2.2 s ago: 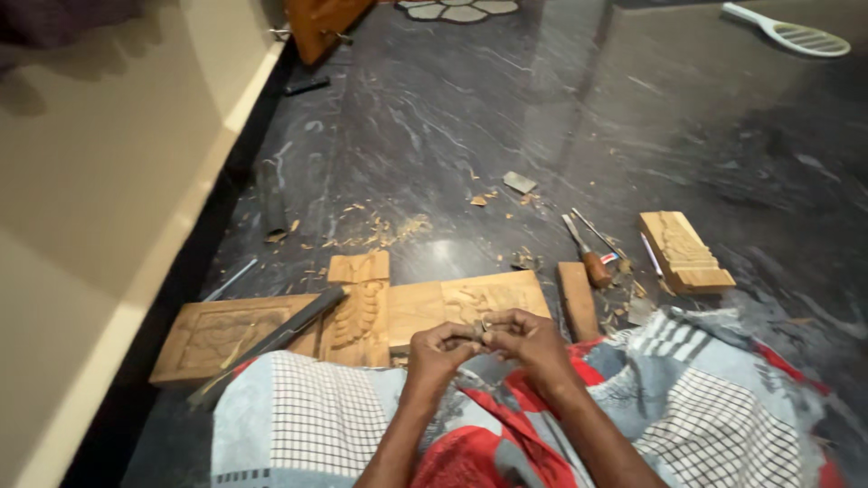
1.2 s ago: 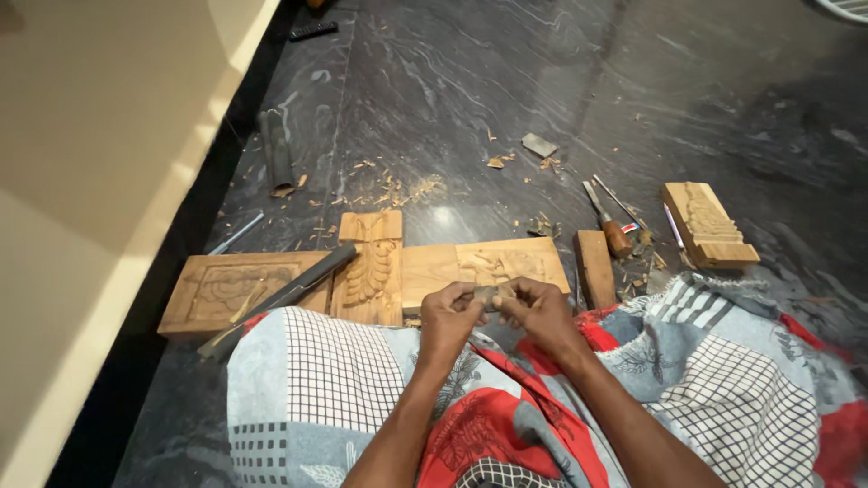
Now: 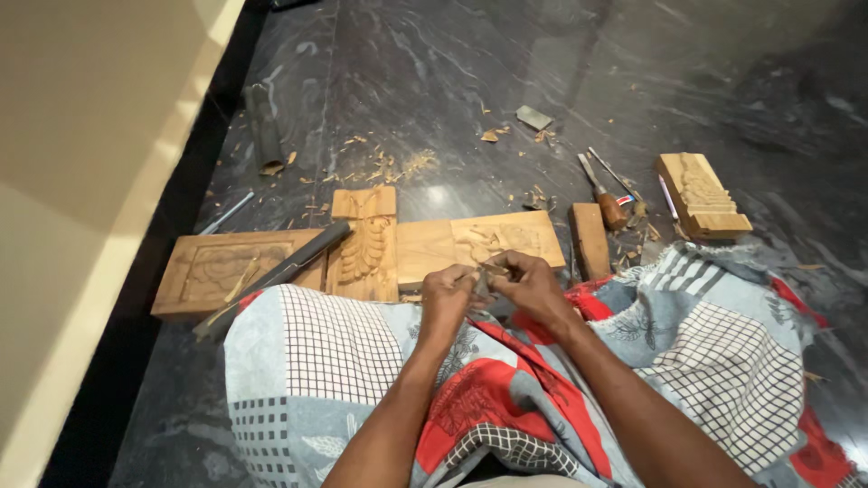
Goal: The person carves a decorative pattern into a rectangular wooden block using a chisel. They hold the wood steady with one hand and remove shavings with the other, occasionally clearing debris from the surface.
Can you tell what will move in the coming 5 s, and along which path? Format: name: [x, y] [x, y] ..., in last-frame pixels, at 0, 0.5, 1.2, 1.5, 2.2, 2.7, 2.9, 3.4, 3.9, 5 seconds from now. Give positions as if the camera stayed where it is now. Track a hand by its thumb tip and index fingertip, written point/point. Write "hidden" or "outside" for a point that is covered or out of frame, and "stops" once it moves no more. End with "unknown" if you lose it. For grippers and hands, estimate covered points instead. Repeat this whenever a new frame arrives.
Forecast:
left hand: [472, 275]/[482, 276] [472, 271]/[481, 274] [468, 275]/[474, 271] [470, 277]/[478, 274] [465, 273]/[471, 272] [457, 271]/[464, 273] [457, 271]/[464, 271] [476, 282]/[469, 254] [478, 280]/[476, 277] [491, 279]/[494, 284]
right hand: [490, 280]/[487, 271] [497, 281]/[491, 274] [510, 266]/[503, 264] [484, 288]/[479, 267] [484, 291]/[477, 258] [477, 289]/[471, 263] [481, 284]/[475, 264] [491, 282]/[486, 273] [490, 285]/[488, 273] [497, 264]/[496, 273]

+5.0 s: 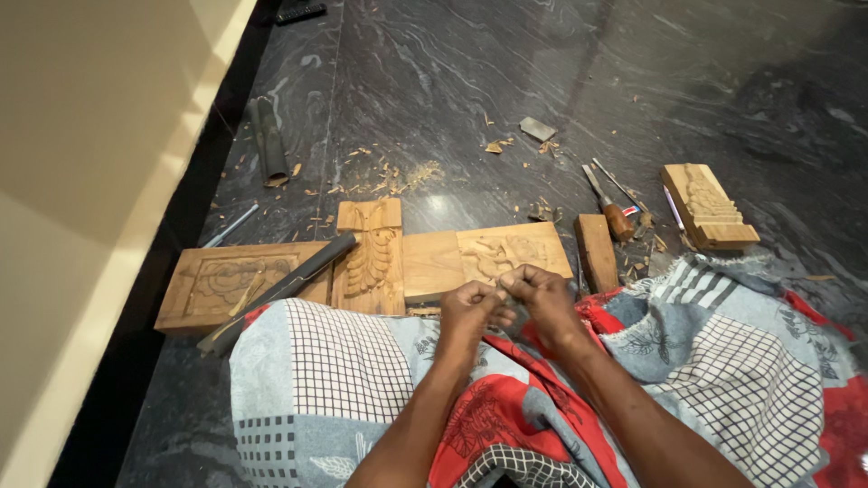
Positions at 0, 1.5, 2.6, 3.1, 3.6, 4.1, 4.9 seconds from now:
small folded piece of sandpaper: [499, 287] [503, 290] [539, 265] [540, 260] [538, 254] [511, 274] [497, 288]
light rectangular wooden block with carved figure: [484, 259] [484, 259] [482, 256] [481, 254] [490, 286] [492, 298] [487, 300]
left hand: [499, 292]/[502, 297] [487, 297]/[493, 282] [469, 294]/[440, 228] [438, 302]/[437, 223] [507, 349]/[450, 266] [510, 370]/[445, 295] [512, 371]/[447, 298]
right hand: [505, 277]/[504, 286] [497, 297]/[494, 293] [532, 260]/[534, 267] [537, 257]/[532, 259] [533, 255]/[529, 256] [507, 275]/[510, 276] [504, 280]/[504, 279]

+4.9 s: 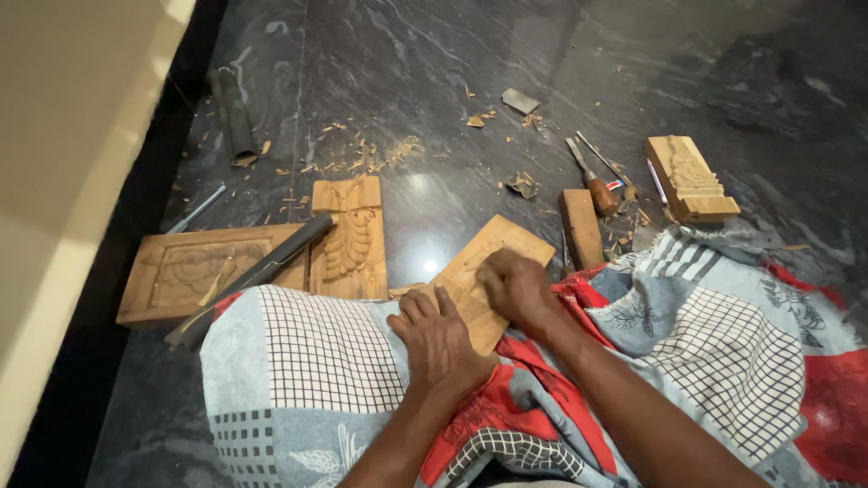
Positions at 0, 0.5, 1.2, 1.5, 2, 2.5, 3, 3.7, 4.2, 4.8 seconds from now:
small folded piece of sandpaper: [483, 274] [475, 274] [488, 264] [481, 264] [486, 258] [478, 269] [494, 265] [486, 272] [487, 270] [491, 253]

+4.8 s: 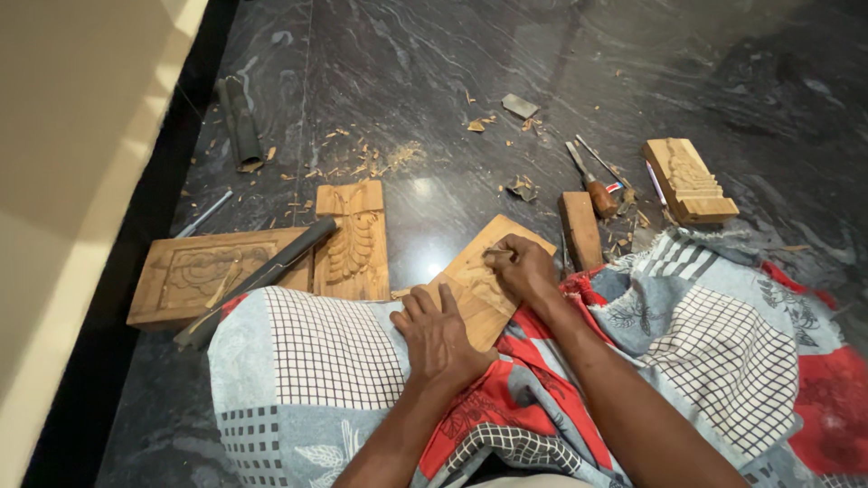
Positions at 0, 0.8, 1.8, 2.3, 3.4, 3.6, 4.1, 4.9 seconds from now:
small folded piece of sandpaper: [494, 253] [497, 264] [494, 257] [489, 260] [496, 255] [515, 246] [502, 233] [466, 248]
light rectangular wooden block with carved figure: [476, 285] [476, 281] [473, 281] [471, 284] [481, 282] [484, 289] [465, 270] [458, 294]
left hand: [498, 357]/[436, 286] [497, 358]/[439, 285] [495, 356]/[437, 286] [499, 359]/[434, 287] [506, 352]/[440, 284] [470, 260]/[424, 256] [455, 263]/[455, 252] [425, 267]/[441, 253]
right hand: [490, 259]/[497, 252] [490, 266]/[496, 266] [487, 263]/[490, 261] [485, 261]/[490, 260] [494, 258]/[497, 258] [507, 253]/[505, 257] [492, 236]/[492, 243] [459, 256]/[462, 261]

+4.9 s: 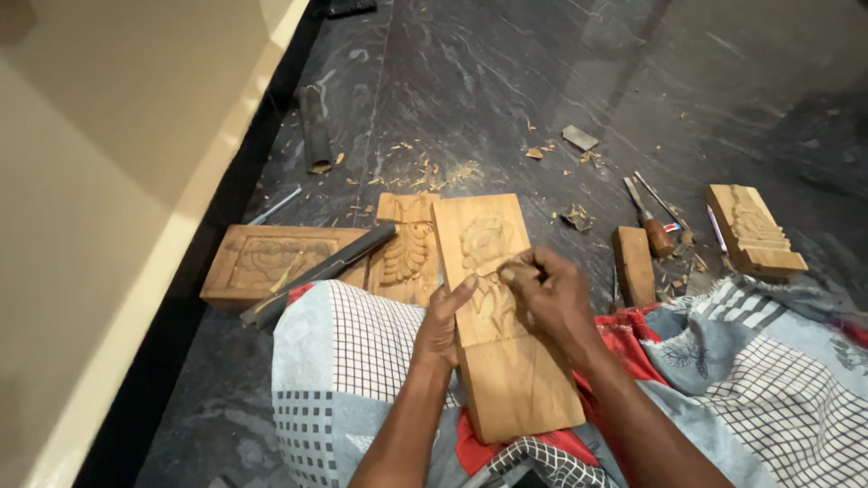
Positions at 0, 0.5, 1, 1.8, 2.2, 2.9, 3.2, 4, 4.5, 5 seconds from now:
small folded piece of sandpaper: [515, 270] [515, 289] [520, 301] [517, 301] [507, 289] [494, 291] [497, 289] [546, 278] [537, 290] [518, 281]
left hand: [472, 285]/[488, 272] [481, 289]/[491, 281] [479, 292]/[487, 282] [478, 288]/[487, 278] [474, 284]/[482, 282] [472, 283]/[481, 281] [474, 284]/[481, 280] [450, 271]/[475, 257] [419, 255]/[485, 233] [419, 257]/[484, 233]
right hand: [508, 277]/[510, 282] [507, 293]/[522, 304] [504, 302]/[509, 313] [508, 297]/[512, 295] [506, 290]/[514, 288] [500, 289]/[503, 288] [499, 285]/[510, 285] [546, 276]/[543, 281] [535, 288]/[533, 290] [516, 285]/[517, 287]

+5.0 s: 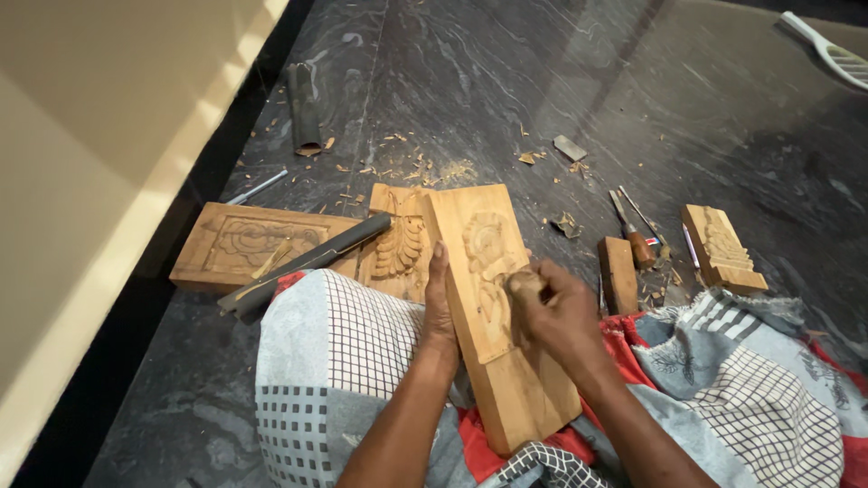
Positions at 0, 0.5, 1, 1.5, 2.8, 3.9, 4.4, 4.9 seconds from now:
small folded piece of sandpaper: [523, 283] [516, 271] [522, 291] [508, 286] [481, 271] [480, 273] [494, 270] [499, 290]
light rectangular wooden block with carved figure: [499, 316] [497, 311] [497, 313] [492, 312] [474, 311] [474, 312] [482, 303] [481, 311]
left hand: [434, 246]/[494, 232] [446, 252]/[489, 240] [440, 255]/[486, 242] [436, 255]/[479, 242] [413, 246]/[451, 227] [413, 249]/[445, 228] [414, 242]/[448, 221] [412, 247]/[450, 223]
right hand: [522, 286]/[521, 289] [514, 276]/[529, 287] [502, 290]/[510, 301] [510, 288]/[514, 286] [487, 276]/[490, 273] [483, 276]/[486, 273] [482, 275]/[486, 269] [483, 279]/[493, 280]

